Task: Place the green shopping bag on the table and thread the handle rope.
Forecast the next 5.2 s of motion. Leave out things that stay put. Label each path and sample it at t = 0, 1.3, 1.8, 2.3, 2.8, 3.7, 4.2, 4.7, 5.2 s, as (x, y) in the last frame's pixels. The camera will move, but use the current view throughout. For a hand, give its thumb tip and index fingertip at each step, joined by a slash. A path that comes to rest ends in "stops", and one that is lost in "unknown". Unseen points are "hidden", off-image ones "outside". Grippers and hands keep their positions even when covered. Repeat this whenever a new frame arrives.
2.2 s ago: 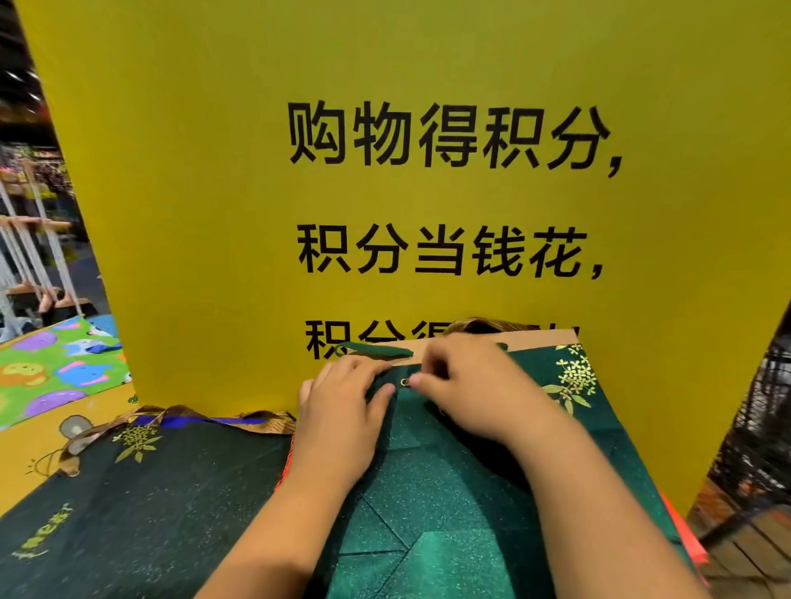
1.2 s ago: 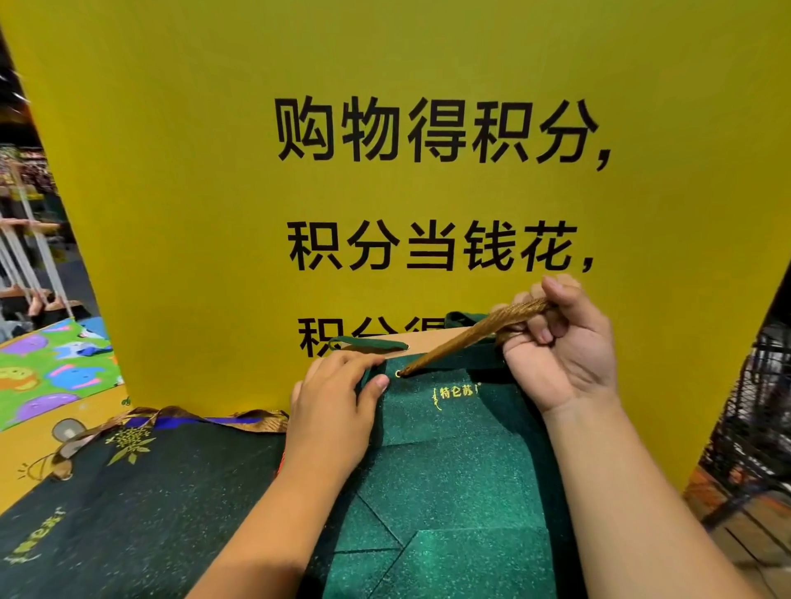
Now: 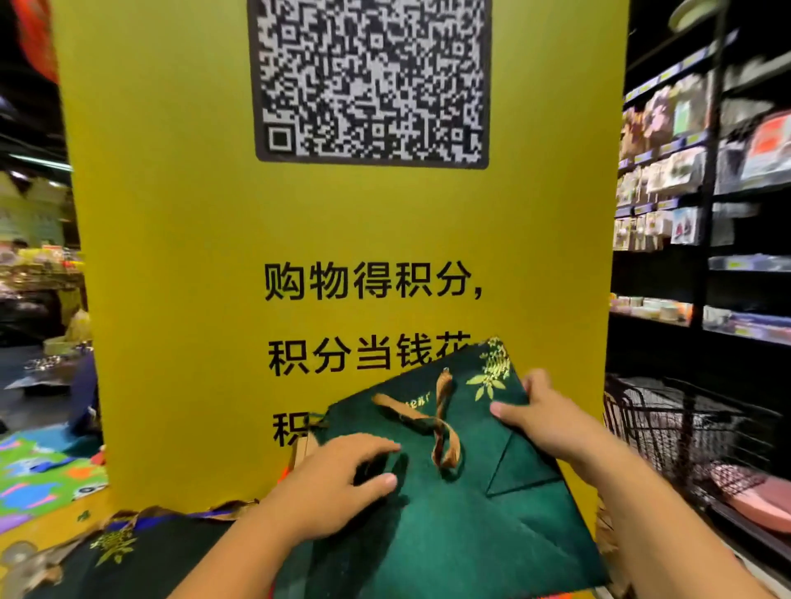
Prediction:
green paper shopping bag with ribbon handles: (439, 500) (355, 520) (355, 532) (357, 527) (366, 495) (364, 530) (377, 539) (371, 535) (373, 547)
left hand: (398, 466)/(405, 435) (271, 479)/(271, 441) (370, 477)/(365, 484) (371, 476)/(373, 466) (389, 568)/(399, 553) (377, 420)/(382, 415) (378, 438)/(382, 436) (385, 441)/(387, 445) (381, 440)/(380, 449)
right hand: (488, 401)/(513, 394) (410, 453)/(409, 418) (398, 483)/(402, 433) (396, 481)/(404, 430) (397, 481)/(405, 430) (397, 483)/(414, 422) (393, 452)/(405, 421) (403, 457)/(409, 427) (400, 455)/(407, 426)

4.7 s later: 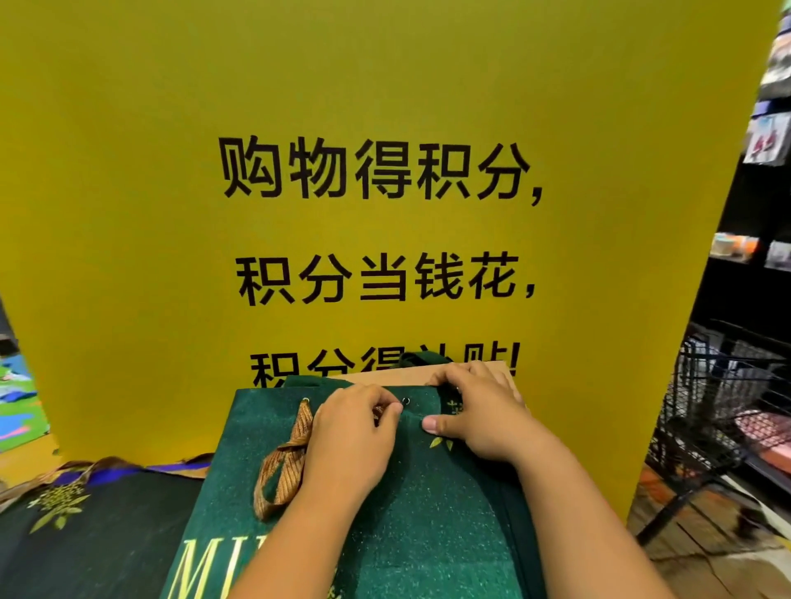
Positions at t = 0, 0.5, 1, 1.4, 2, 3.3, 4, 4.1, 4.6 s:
green paper shopping bag with ribbon handles: (377, 513) (379, 529) (381, 526) (382, 522) (376, 521) (382, 512) (395, 504) stops
left hand: (397, 396)/(399, 400) (391, 394)/(390, 404) (387, 387)/(385, 404) (393, 384)/(384, 400) (398, 390)/(406, 380) (417, 425)/(406, 404) (422, 414)/(403, 384) (424, 411)/(403, 383) (403, 409)/(405, 398)
right hand: (420, 415)/(428, 377) (417, 413)/(426, 375) (413, 410)/(421, 375) (406, 409)/(419, 381) (422, 386)/(429, 410) (417, 395)/(416, 396) (611, 299)/(596, 298) (632, 299)/(629, 295) (454, 400)/(463, 383)

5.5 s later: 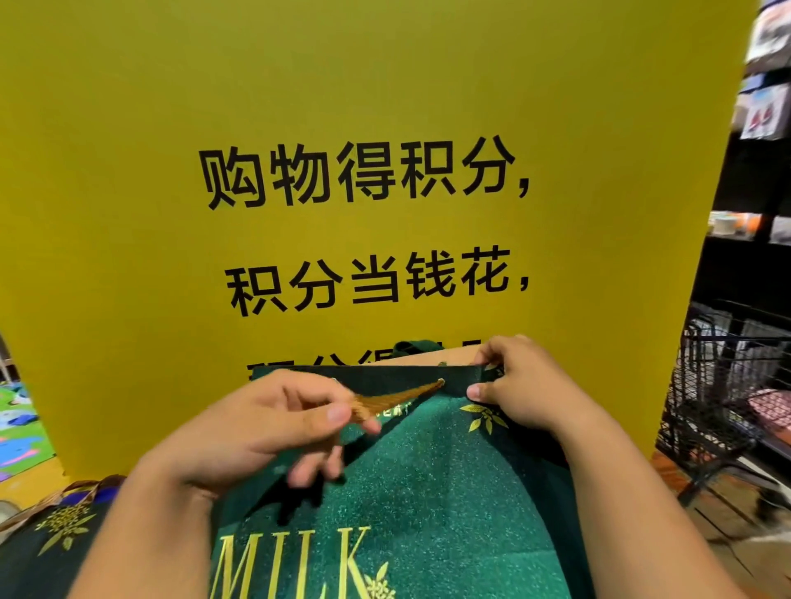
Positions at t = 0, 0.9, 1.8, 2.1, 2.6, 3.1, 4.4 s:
green paper shopping bag with ribbon handles: (395, 500) (404, 498) (419, 512) (409, 517) (411, 512) (386, 507) (419, 495)
dark green paper shopping bag with ribbon handles: (56, 556) (56, 556) (56, 556) (56, 556) (56, 556) (56, 556) outside
left hand: (353, 416)/(366, 435) (369, 520)/(365, 396) (416, 471)/(347, 396) (401, 477)/(352, 400) (402, 474)/(353, 403) (323, 471)/(318, 434) outside
right hand: (465, 389)/(475, 365) (463, 459)/(461, 380) (435, 436)/(458, 374) (438, 440)/(459, 376) (436, 441)/(459, 381) (432, 422)/(438, 382) outside

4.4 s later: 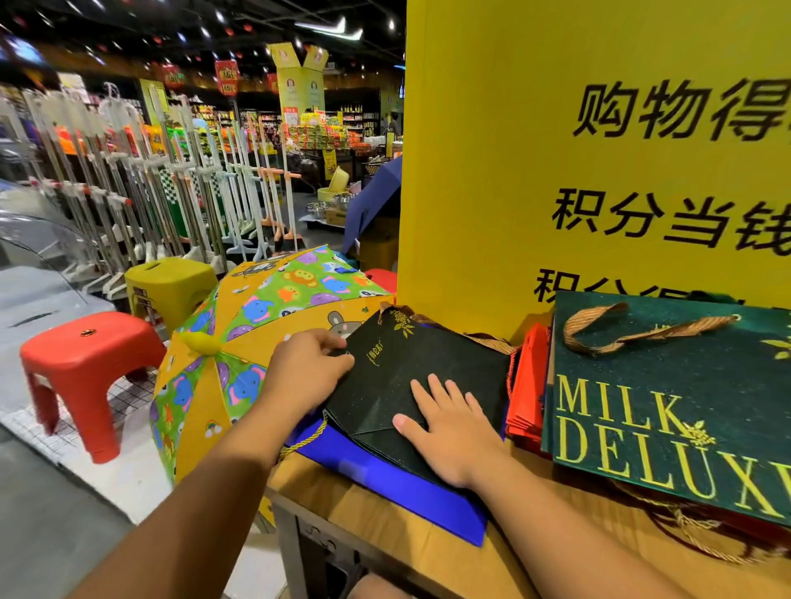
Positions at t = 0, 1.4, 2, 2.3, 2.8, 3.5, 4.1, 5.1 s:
dark green paper shopping bag with ribbon handles: (408, 389) (434, 302) (670, 397) (671, 427) (671, 457) (695, 455) (706, 443) (651, 439)
left hand: (350, 357)/(345, 344) (321, 183)/(332, 182) (630, 277)/(603, 226) (697, 342)/(647, 262) (667, 355)/(625, 292) (669, 354)/(628, 295) (673, 353)/(631, 292) (677, 352)/(636, 290)
right hand: (397, 415)/(413, 377) (597, 179)/(627, 158) outside outside (782, 326)/outside outside outside (671, 320)/(667, 334)

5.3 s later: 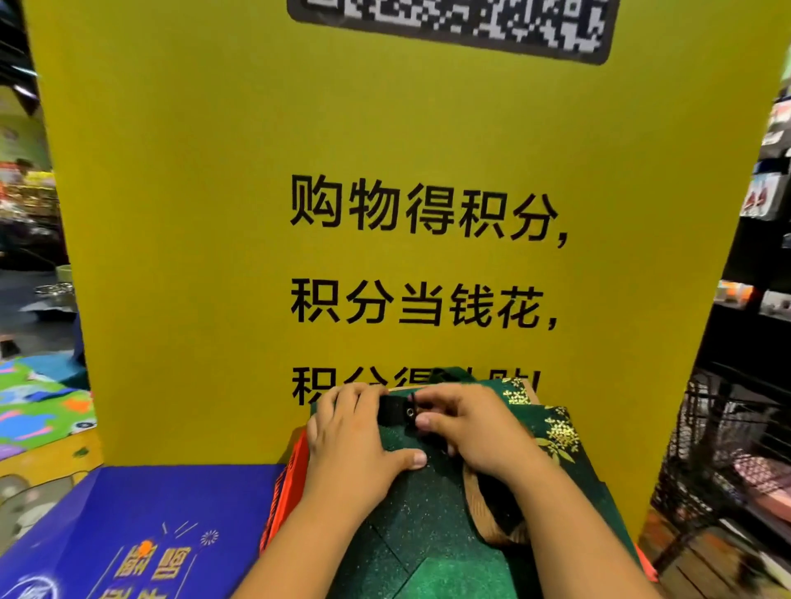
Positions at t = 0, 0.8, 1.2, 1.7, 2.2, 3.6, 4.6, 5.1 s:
dark green paper shopping bag with ribbon handles: (433, 525) (436, 547) (440, 554) (437, 557) (437, 541) (439, 549) (458, 536) (455, 535)
left hand: (427, 449)/(386, 381) (398, 423)/(395, 387) (398, 424)/(394, 390) (398, 424)/(395, 394) (408, 419)/(393, 401) (407, 428)/(389, 429) (393, 420)/(386, 395) (391, 421)/(385, 395)
right hand: (417, 419)/(416, 414) (420, 411)/(426, 428) (417, 410)/(424, 427) (411, 407)/(420, 412) (413, 400)/(425, 401) (435, 380)/(426, 386) (457, 380)/(455, 375) (417, 419)/(424, 432)

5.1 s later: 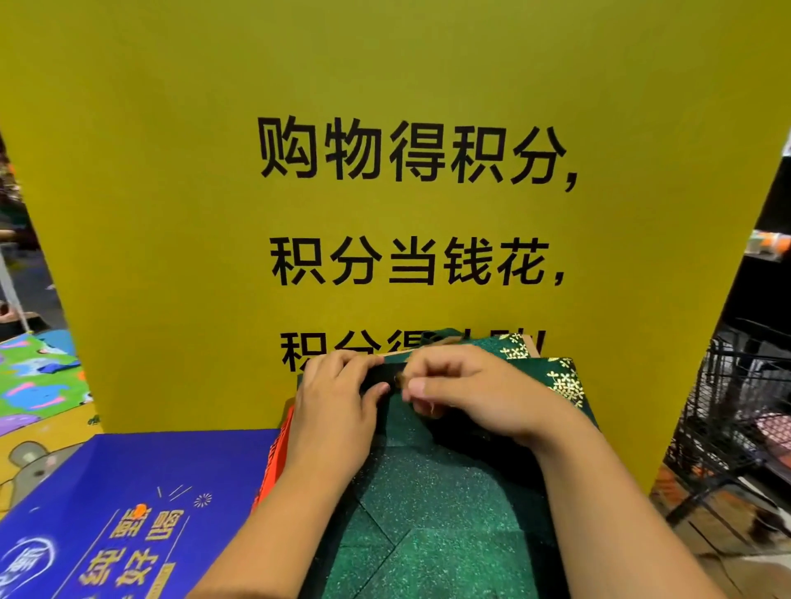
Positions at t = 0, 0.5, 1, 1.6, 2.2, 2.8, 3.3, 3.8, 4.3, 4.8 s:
dark green paper shopping bag with ribbon handles: (445, 500) (457, 497) (454, 500) (483, 465) (643, 184) (443, 439) (398, 490) (422, 497) (426, 501) (418, 481)
left hand: (382, 386)/(375, 360) (383, 382)/(376, 358) (383, 385)/(371, 364) (350, 341)/(332, 331) outside/(564, 95) (246, 328)/(275, 286) (299, 434)/(272, 364) (418, 463)/(403, 468) (468, 522)/(476, 540) outside
right hand: (401, 383)/(409, 397) (549, 286)/(578, 316) (555, 274)/(576, 301) (594, 387)/(572, 383) outside/(580, 135) (577, 264)/(562, 240) (455, 383)/(462, 343) (456, 393)/(467, 350) stops

